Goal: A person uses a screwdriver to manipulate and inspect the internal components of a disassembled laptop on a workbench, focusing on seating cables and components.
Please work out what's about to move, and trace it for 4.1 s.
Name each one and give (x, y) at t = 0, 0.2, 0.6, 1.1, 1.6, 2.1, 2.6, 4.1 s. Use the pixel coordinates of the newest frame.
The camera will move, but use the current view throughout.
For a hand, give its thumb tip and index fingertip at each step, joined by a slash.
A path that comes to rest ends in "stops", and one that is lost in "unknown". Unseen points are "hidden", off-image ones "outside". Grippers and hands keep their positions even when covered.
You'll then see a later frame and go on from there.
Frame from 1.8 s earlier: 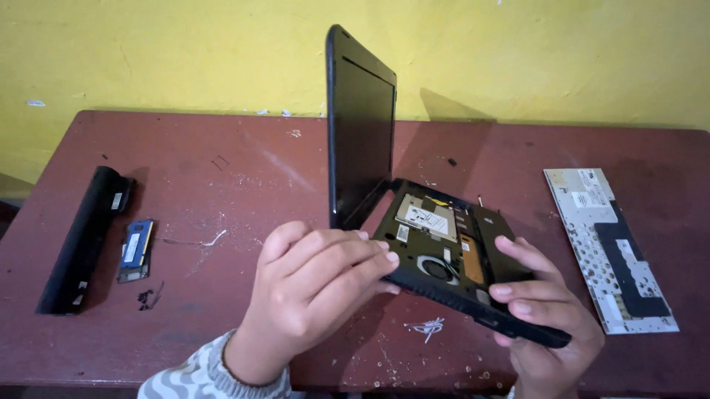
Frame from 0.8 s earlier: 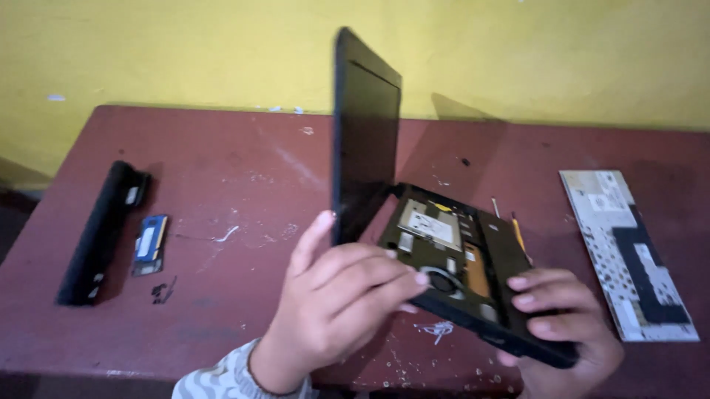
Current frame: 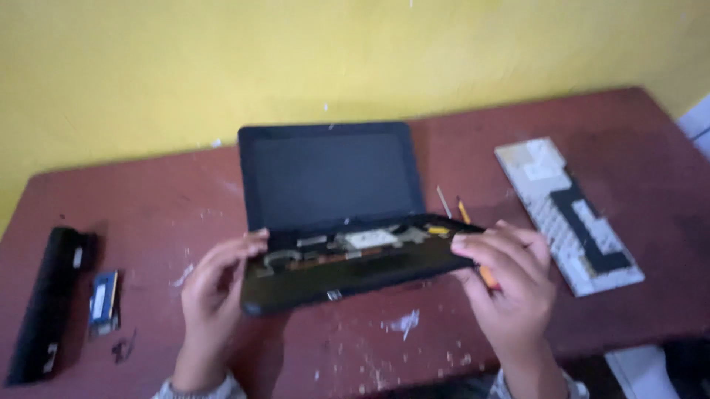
black laptop: (346, 225) (360, 221) (365, 223) (369, 228) (330, 249) (323, 242) (342, 233) (353, 213)
left hand: (243, 256)/(259, 255) (275, 278)/(271, 258) (265, 295)/(252, 281) (329, 347)/(301, 292) (220, 398)/(249, 367) outside/(222, 386) (274, 345)/(280, 331) (323, 335)/(279, 226)
right hand: (454, 256)/(456, 251) (441, 262)/(430, 256) (472, 258)/(480, 221) (447, 312)/(396, 301) (404, 303)/(416, 262) (396, 290)/(396, 262) (418, 290)/(418, 298) (430, 346)/(394, 216)

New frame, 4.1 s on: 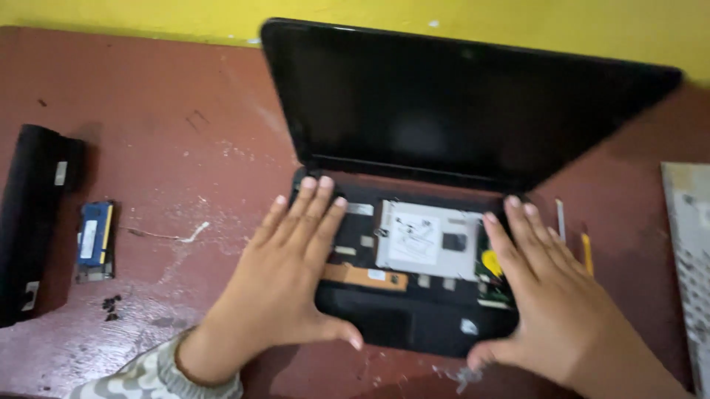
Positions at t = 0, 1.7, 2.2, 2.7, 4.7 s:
orange screwdriver with red cap: (588, 257) (588, 257) (588, 257) hidden outside
left hand: (366, 352)/(339, 201) (113, 313)/(136, 292) (229, 268)/(236, 267) (94, 305)/(114, 292) (448, 351)/(443, 316)

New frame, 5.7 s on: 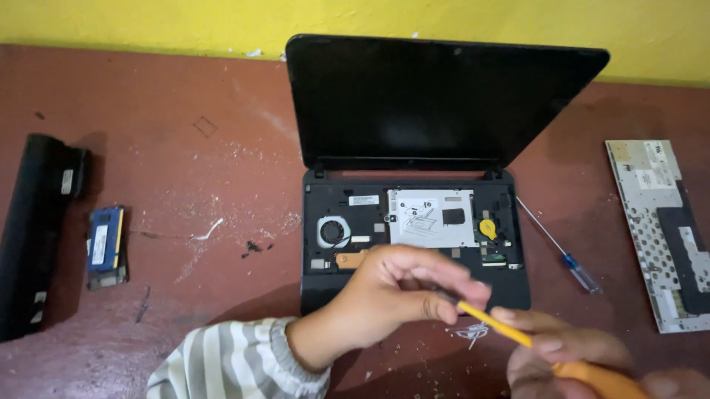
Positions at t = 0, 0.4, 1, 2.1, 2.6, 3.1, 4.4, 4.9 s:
orange screwdriver with red cap: (582, 375) (586, 263) (415, 175) (369, 174) (367, 168) (376, 164) (368, 166) (357, 177)
left hand: (455, 313)/(469, 279) (329, 249)/(331, 202) (311, 257)/(314, 179) (313, 256)/(316, 184) (313, 259)/(318, 182) stops
right hand: (576, 389)/(617, 360) (598, 292)/(550, 256) (356, 189)/(364, 174) (330, 188)/(327, 167) (334, 197)/(349, 104) (330, 186)/(334, 147) (324, 184)/(322, 149) (327, 197)/(325, 152)

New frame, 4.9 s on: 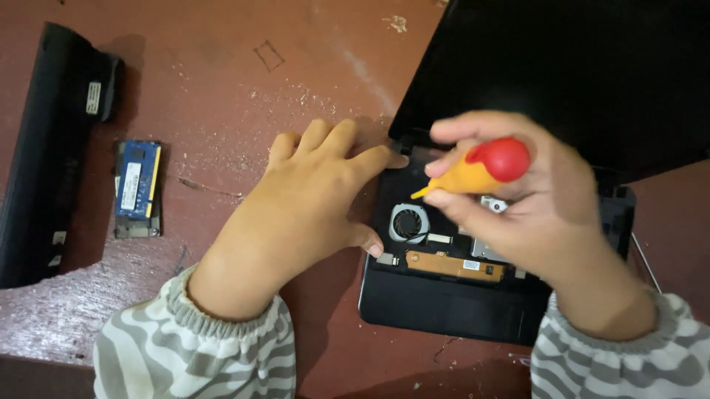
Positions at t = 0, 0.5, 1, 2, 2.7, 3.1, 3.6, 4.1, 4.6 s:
orange screwdriver with red cap: (470, 173) (466, 164) (484, 153) (472, 165) (477, 163) (478, 170) (488, 163) (475, 155) (472, 169)
right hand: (428, 194)/(445, 134) (441, 197)/(446, 147) (429, 177)/(458, 148) (435, 195)/(438, 145) (425, 188)/(473, 126) (430, 194)/(465, 144) (440, 186)/(466, 120) (417, 177)/(449, 125) (424, 192)/(449, 118)

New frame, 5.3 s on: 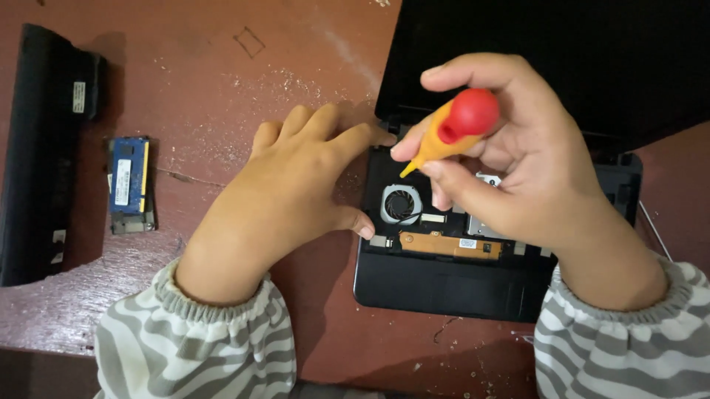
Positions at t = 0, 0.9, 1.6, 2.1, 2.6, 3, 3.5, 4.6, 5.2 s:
orange screwdriver with red cap: (445, 133) (442, 143) (445, 123) (441, 146) (464, 110) (488, 108) (475, 117) (430, 163) (423, 164)
left hand: (364, 235)/(385, 140) (364, 233)/(382, 138) (366, 233)/(385, 139) (365, 231)/(391, 134) (365, 225)/(386, 132) (367, 229)/(391, 131) (368, 233)/(391, 134) (367, 234)/(391, 133) (350, 226)/(375, 117)
right hand: (424, 168)/(433, 90) (411, 175)/(434, 95) (401, 158)/(416, 109) (390, 170)/(414, 140) (405, 147)/(429, 111) (430, 138)/(458, 102) (445, 145)/(449, 108) (399, 181)/(417, 158) (385, 181)/(439, 159)

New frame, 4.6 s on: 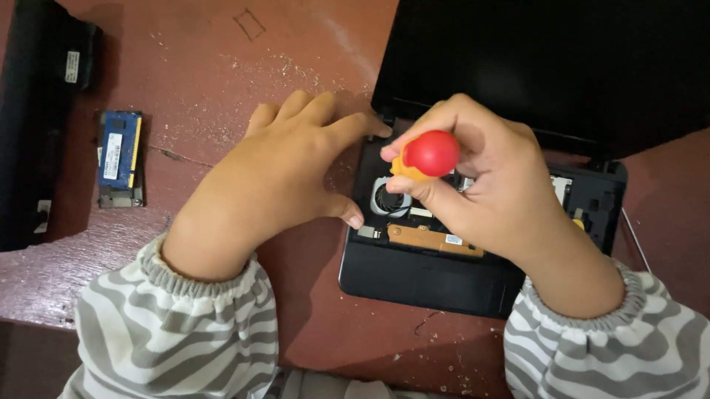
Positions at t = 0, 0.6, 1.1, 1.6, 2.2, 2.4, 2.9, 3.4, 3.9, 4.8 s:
orange screwdriver with red cap: (417, 162) (410, 163) (531, 187) (709, 219) (682, 281) (673, 277) (658, 276) (615, 300) (656, 267) (578, 172)
single small black screw: hidden hidden hidden hidden (458, 234) (460, 230) (459, 229) (463, 215) (466, 201) (455, 181)
left hand: (353, 230)/(383, 131) (336, 221)/(368, 113) (305, 191)/(320, 194) (292, 177)/(310, 199) (447, 232)/(450, 232) (453, 236)/(457, 218) (452, 235)/(460, 213) (465, 234)/(474, 211) (438, 229)/(454, 173) (423, 220)/(414, 201)
right hand: (385, 178)/(404, 156) (372, 177)/(426, 158) (460, 186)/(517, 164) (650, 199)/(702, 189) (617, 272)/(657, 250) (607, 271)/(649, 247) (587, 268)/(632, 246) (523, 295)/(599, 262) (566, 259)/(655, 230) (503, 190)/(551, 155)

